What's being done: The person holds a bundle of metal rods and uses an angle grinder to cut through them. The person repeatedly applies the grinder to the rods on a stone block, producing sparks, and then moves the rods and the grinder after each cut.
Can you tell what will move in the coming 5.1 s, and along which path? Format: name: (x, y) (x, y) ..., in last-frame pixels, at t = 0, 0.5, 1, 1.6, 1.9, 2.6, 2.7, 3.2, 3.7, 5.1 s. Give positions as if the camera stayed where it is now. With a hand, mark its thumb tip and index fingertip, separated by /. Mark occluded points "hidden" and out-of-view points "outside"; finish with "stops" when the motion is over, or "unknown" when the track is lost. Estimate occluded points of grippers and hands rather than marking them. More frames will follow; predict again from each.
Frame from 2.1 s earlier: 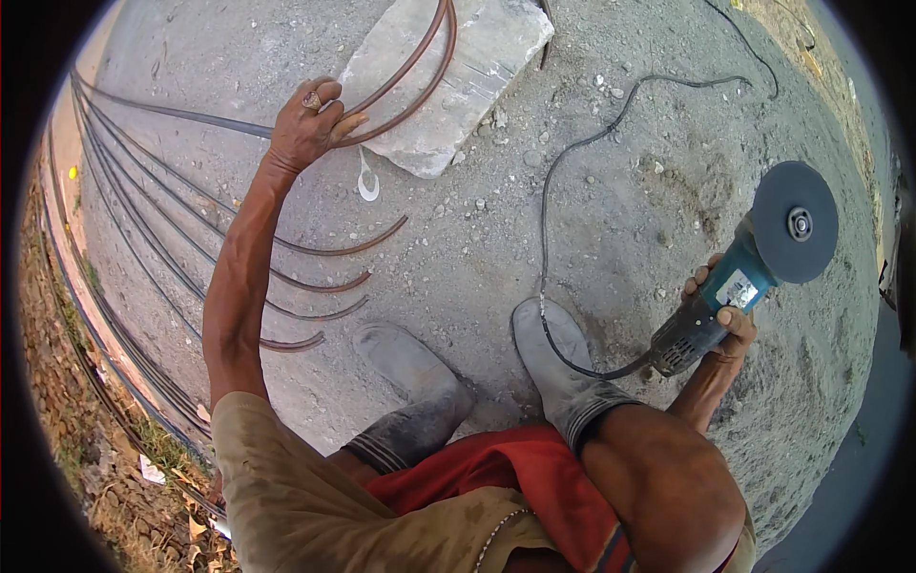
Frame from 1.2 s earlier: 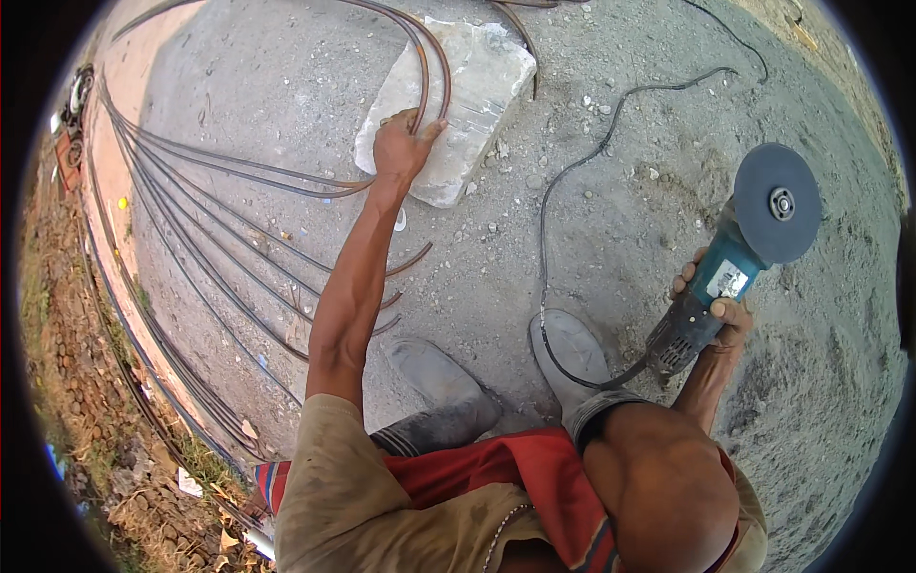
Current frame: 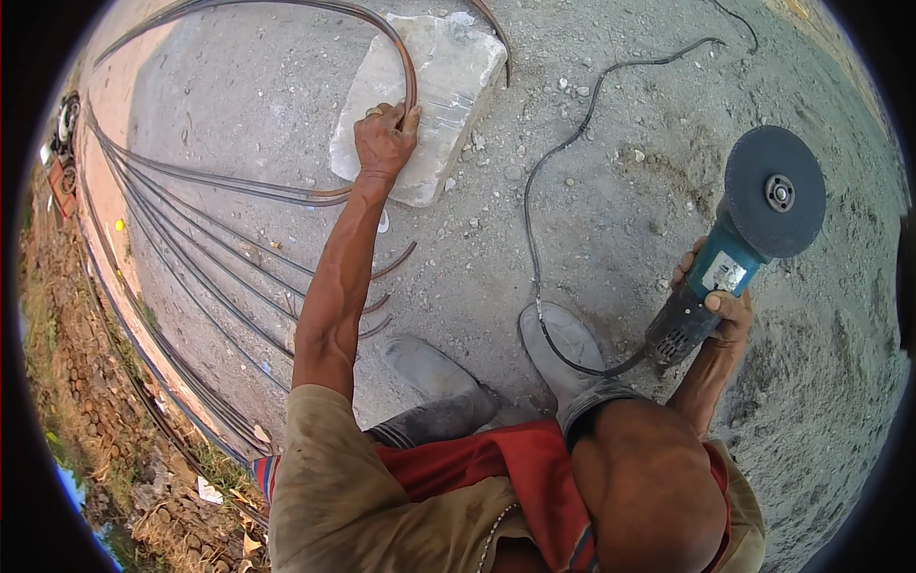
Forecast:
teal angle grinder: (730, 259) (708, 247) (709, 253) (707, 255) (702, 239) (696, 235) (688, 218) (627, 178) (617, 168) (613, 174)
pair of U-bent metal rods: (411, 100) (408, 116) (408, 123) (409, 118) (401, 129) (396, 130) (397, 127) (404, 123) (419, 118) (419, 133)
left hand: (421, 112)/(407, 105) (376, 187)/(370, 163) (339, 195)/(351, 175) (348, 192)/(347, 180) (344, 192)/(344, 185) (346, 196)/(346, 184) (345, 197)/(347, 185) (347, 194)/(349, 183) (353, 195)/(356, 186) (345, 196)/(326, 193)
right hand: (712, 298)/(701, 241) (695, 287)/(680, 232) (697, 290)/(684, 236) (692, 291)/(681, 238) (689, 273)/(671, 224) (686, 261)/(666, 225) (677, 241)/(657, 212) (620, 181)/(611, 182) (614, 195)/(610, 197) (404, 163)/(390, 144)

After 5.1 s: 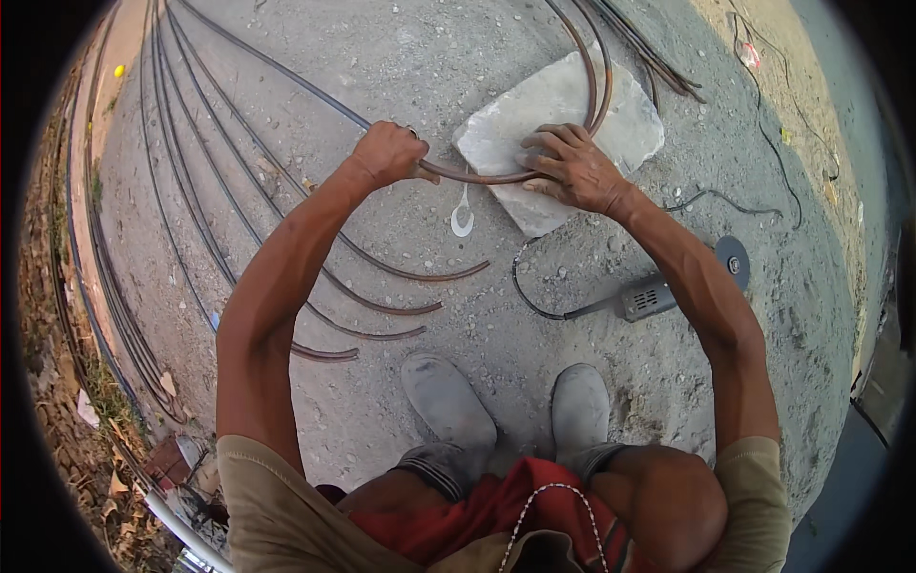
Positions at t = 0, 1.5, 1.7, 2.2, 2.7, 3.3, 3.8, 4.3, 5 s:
teal angle grinder: (673, 288) (673, 288) (673, 288) (673, 288) (673, 288) (673, 288) (672, 283) (678, 272) (762, 242)
pair of U-bent metal rods: (558, 163) (563, 150) (559, 153) (559, 156) (565, 144) (569, 149) (566, 151) (574, 157) (574, 157)
left hand: (426, 174)/(405, 159) (483, 182)/(473, 172) (484, 179)/(474, 171) (490, 179)/(476, 177) (498, 180)/(479, 160) (536, 163)/(526, 155) (540, 165)/(528, 157) (525, 239)/(514, 210) (689, 322)/(692, 228)
right hand: (532, 183)/(529, 157) (580, 96)/(598, 66) (580, 96)/(593, 65) (592, 97)/(599, 66) (655, 193)/(677, 171) (666, 295)/(680, 294) (668, 283)/(669, 282) (664, 262)/(660, 268) (739, 238)/(716, 229)

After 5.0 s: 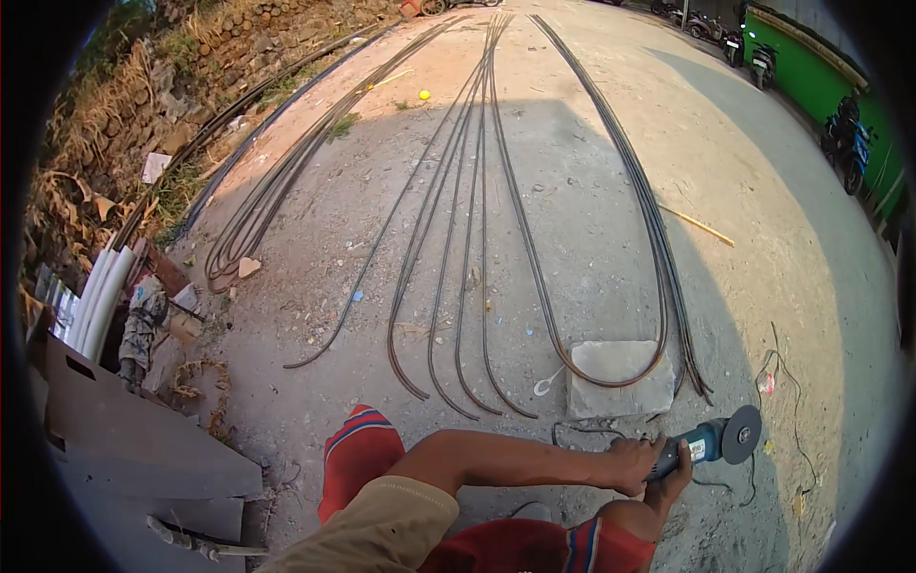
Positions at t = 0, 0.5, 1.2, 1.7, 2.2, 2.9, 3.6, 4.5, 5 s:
teal angle grinder: (696, 448) (725, 450) (716, 443) (727, 399) (694, 462) (705, 467) (668, 442) (657, 406) (656, 408)
left hand: (635, 485)/(658, 430) (641, 501)/(670, 435) (637, 481)/(663, 418) (648, 406)/(639, 384) (612, 498)/(603, 498) (621, 498)/(613, 499) (541, 494)/(542, 480) (423, 339)/(419, 335) (422, 339)/(415, 339)
right hand: (682, 445)/(672, 442) (720, 468)/(711, 424) (701, 447)/(701, 413) (717, 403)/(712, 385) (687, 464)/(690, 447) (704, 471)/(708, 450) (653, 448)/(655, 450) (649, 419)/(653, 419) (649, 421)/(654, 421)

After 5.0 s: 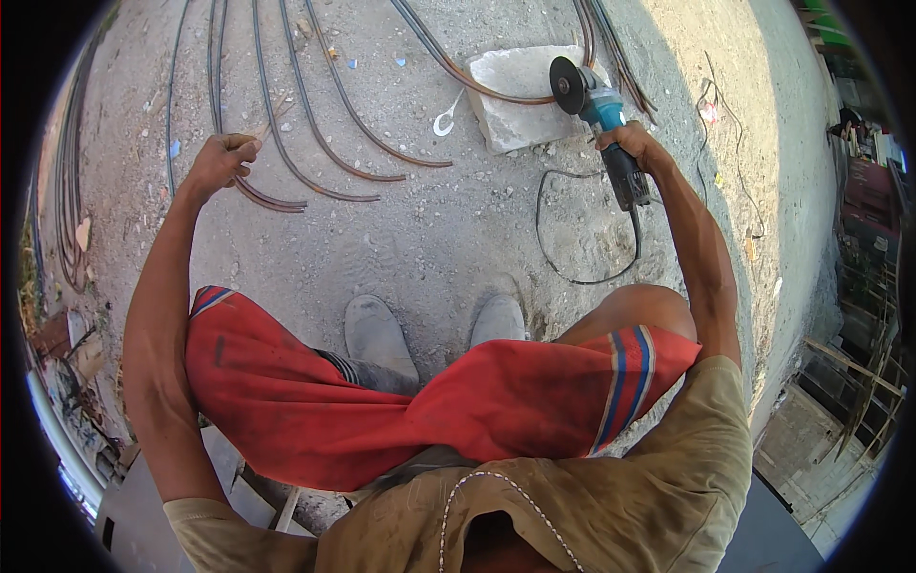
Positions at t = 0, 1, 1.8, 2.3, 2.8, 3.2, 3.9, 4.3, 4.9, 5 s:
left hand: (259, 143)/(253, 149) (251, 162)/(246, 166) (252, 164)/(246, 170) (249, 171)/(245, 171) (246, 178)/(239, 173) stops

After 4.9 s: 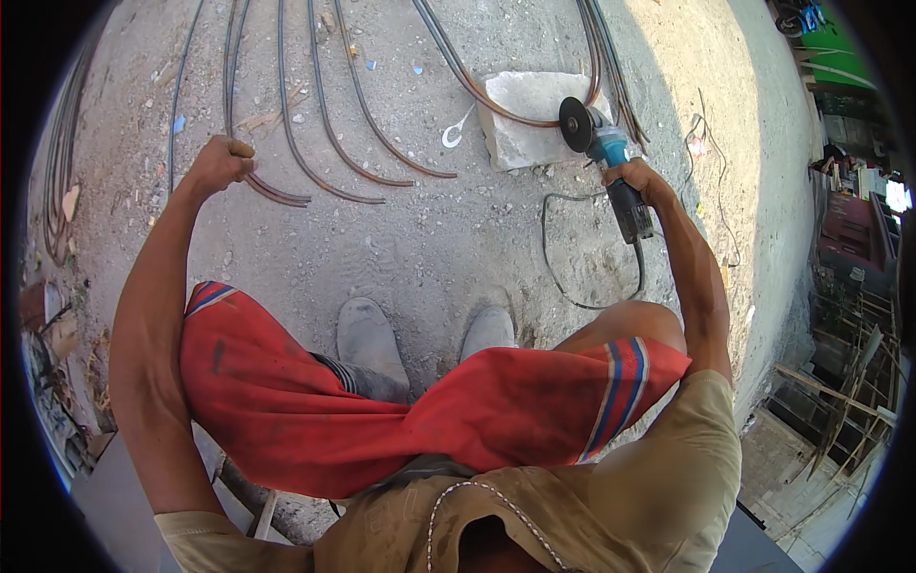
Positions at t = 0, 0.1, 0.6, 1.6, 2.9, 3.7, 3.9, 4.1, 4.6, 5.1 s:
left hand: (251, 166)/(245, 158) (251, 166)/(245, 158) (247, 169)/(241, 162) (249, 168)/(244, 157) (242, 170)/(241, 160) (238, 176)/(238, 168) stops
right hand: (608, 179)/(611, 179) (606, 175)/(609, 175) (600, 162)/(602, 160) (604, 177)/(608, 177) (603, 169)/(606, 169) (607, 182)/(610, 182) (607, 180)/(610, 180) (601, 165)/(606, 163) (599, 164)/(605, 163) (603, 174)/(607, 174)

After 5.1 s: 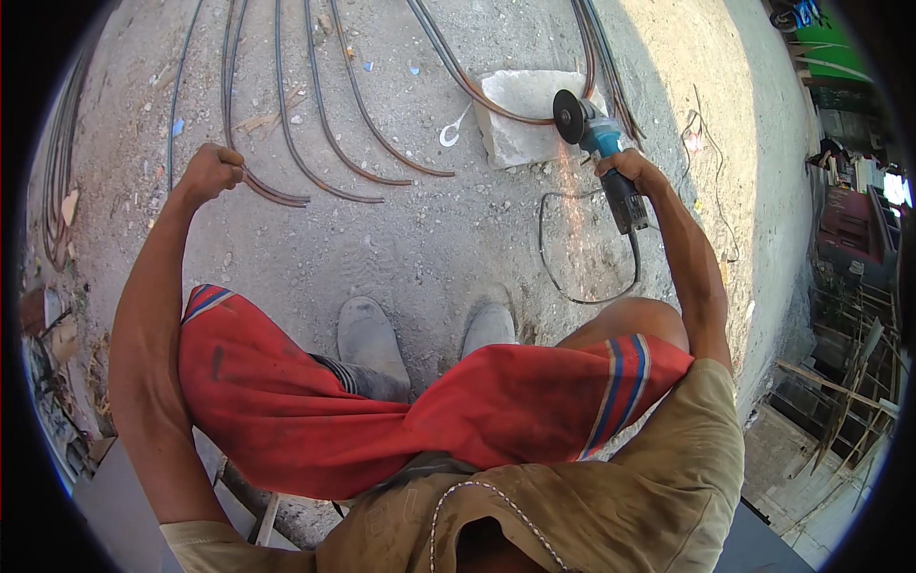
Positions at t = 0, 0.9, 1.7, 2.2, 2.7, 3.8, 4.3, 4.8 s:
right hand: (600, 170)/(604, 170) (595, 154)/(598, 152) (600, 167)/(603, 166) (601, 172)/(604, 172) (603, 169)/(606, 170) (600, 172)/(605, 171) stops

